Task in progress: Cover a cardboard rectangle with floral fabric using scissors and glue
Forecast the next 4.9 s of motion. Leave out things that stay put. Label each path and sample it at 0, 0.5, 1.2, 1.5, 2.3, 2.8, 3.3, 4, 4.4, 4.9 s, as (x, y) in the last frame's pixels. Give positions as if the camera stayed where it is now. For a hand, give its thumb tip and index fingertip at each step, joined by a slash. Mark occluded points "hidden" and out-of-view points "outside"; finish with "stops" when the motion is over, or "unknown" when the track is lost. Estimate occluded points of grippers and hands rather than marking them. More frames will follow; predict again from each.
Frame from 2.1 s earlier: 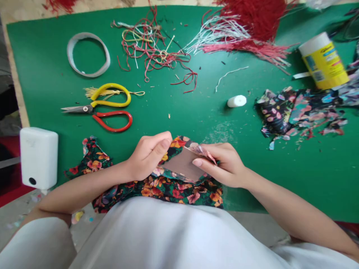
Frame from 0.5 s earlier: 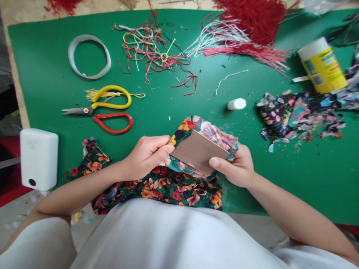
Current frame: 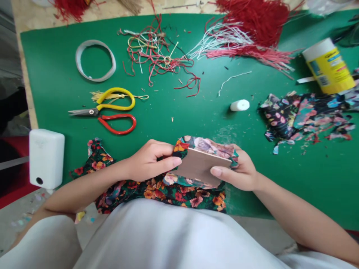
cardboard rectangle wrapped in floral fabric: (202, 163) (198, 160) (193, 173) (193, 175) (199, 160) (203, 149) (203, 148) (205, 146) (197, 164) (195, 168)
left hand: (181, 159)/(161, 166) (180, 158)/(159, 167) (182, 172)/(158, 176) (183, 170)/(158, 174) (182, 164)/(161, 177) (183, 160)/(173, 175) (183, 160)/(168, 173) (179, 155)/(169, 172) (178, 155)/(158, 166) (176, 156)/(155, 167)
right hand: (212, 167)/(218, 174) (204, 170)/(211, 177) (203, 172)/(216, 179) (202, 174)/(214, 182) (213, 159)/(221, 167) unknown

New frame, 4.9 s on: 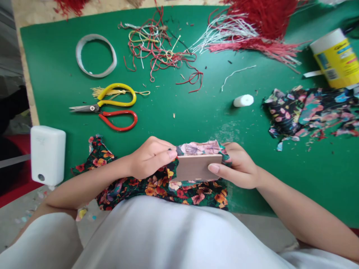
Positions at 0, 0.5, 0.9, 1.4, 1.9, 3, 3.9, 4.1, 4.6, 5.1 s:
cardboard rectangle wrapped in floral fabric: (197, 164) (198, 160) (198, 160) (192, 135) (190, 132) (192, 142) stops
small white glue stick: (243, 101) (243, 101) (243, 101) (243, 101) (243, 101) (226, 123) (210, 126) (208, 128) (202, 149) (209, 157)
left hand: (178, 152)/(157, 164) (178, 146)/(168, 159) (181, 140)/(184, 149) (169, 134)/(176, 114) (181, 149)/(189, 126) (182, 159)/(193, 135) (179, 154)/(193, 135) stops
right hand: (207, 163)/(229, 174) (206, 159)/(213, 165) (207, 161)/(203, 161) (214, 143)/(216, 137) (215, 156)/(224, 152) (216, 129)/(217, 116) (207, 132)/(207, 130) (208, 133)/(204, 134) (205, 155)/(201, 156) (209, 160)/(206, 163)

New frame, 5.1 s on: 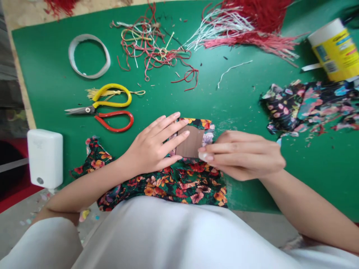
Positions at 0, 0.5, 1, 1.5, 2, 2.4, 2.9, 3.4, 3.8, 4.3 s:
small white glue stick: (205, 155) (205, 119) (202, 124) (198, 150) (201, 159) (211, 123) (205, 127) (199, 158) (222, 139) (230, 122)
right hand: (207, 158)/(203, 162) (207, 124)/(199, 116) (206, 127)/(197, 122) (203, 154)/(196, 153) (205, 162)/(200, 162) (213, 128)/(210, 121) (205, 132)/(200, 128) (199, 162)/(197, 160) (218, 143)/(214, 138) (216, 131)/(232, 119)

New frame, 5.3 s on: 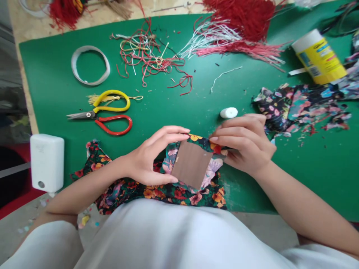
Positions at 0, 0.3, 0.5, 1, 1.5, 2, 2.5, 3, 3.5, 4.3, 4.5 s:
cardboard rectangle wrapped in floral fabric: (191, 164) (182, 159) (179, 156) (178, 151) (178, 150) (178, 151) (178, 151) (179, 151) (181, 143) (195, 129) (193, 128)
left hand: (177, 187)/(194, 138) (176, 160)/(186, 127) (176, 149)/(183, 131) (176, 148)/(179, 130) (177, 148)/(176, 131) (178, 151)/(177, 133) (178, 152)/(177, 135) (177, 153)/(178, 135) (180, 160)/(184, 148) (177, 160)/(167, 129) (176, 156)/(178, 146)
right hand: (214, 148)/(209, 142) (205, 150)/(205, 152) (203, 152)/(201, 149) (205, 156)/(205, 162) (200, 152)/(202, 154) (197, 153)/(207, 158) (196, 151)/(213, 161) (195, 154)/(209, 160) (200, 145)/(213, 154) (213, 136)/(231, 151) (211, 136)/(230, 151)

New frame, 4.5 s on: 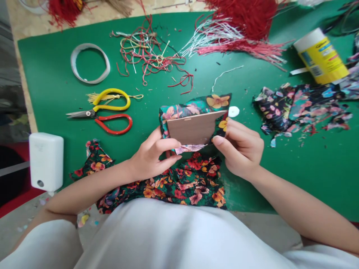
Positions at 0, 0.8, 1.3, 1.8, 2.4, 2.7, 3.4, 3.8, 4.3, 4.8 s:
cardboard rectangle wrapped in floral fabric: (194, 127) (193, 126) (192, 129) (192, 131) (189, 130) (189, 130) (191, 157) (192, 158) (192, 161) (193, 153)
left hand: (177, 155)/(178, 145) (175, 142)/(168, 144) (175, 144)/(171, 145) (173, 145)/(173, 146) (170, 144)/(171, 146) (174, 142)/(170, 144) (174, 158)/(175, 164) (174, 153)/(177, 160) (178, 149)/(180, 155) (173, 145)/(179, 129)
right hand: (212, 135)/(231, 150) (205, 138)/(223, 151) (192, 148)/(196, 137) (196, 144)/(201, 143) (195, 140)/(197, 142) (194, 142)/(200, 137) (194, 154)/(196, 134) (190, 157)/(190, 141) (188, 160)/(197, 164) (190, 155)/(193, 154)

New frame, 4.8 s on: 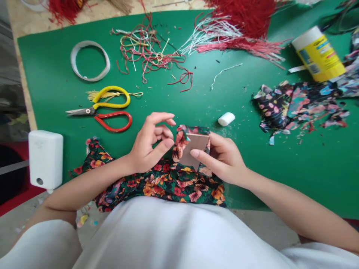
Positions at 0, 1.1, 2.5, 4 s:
cardboard rectangle wrapped in floral fabric: (192, 150) (198, 151) (199, 143) (190, 163)
left hand: (173, 141)/(179, 126) (179, 151)/(173, 158) (179, 150)/(165, 159) (180, 159)/(172, 167)
right hand: (189, 152)/(193, 151) (188, 156)/(195, 152) (196, 149)/(201, 147) (185, 167)/(193, 164)

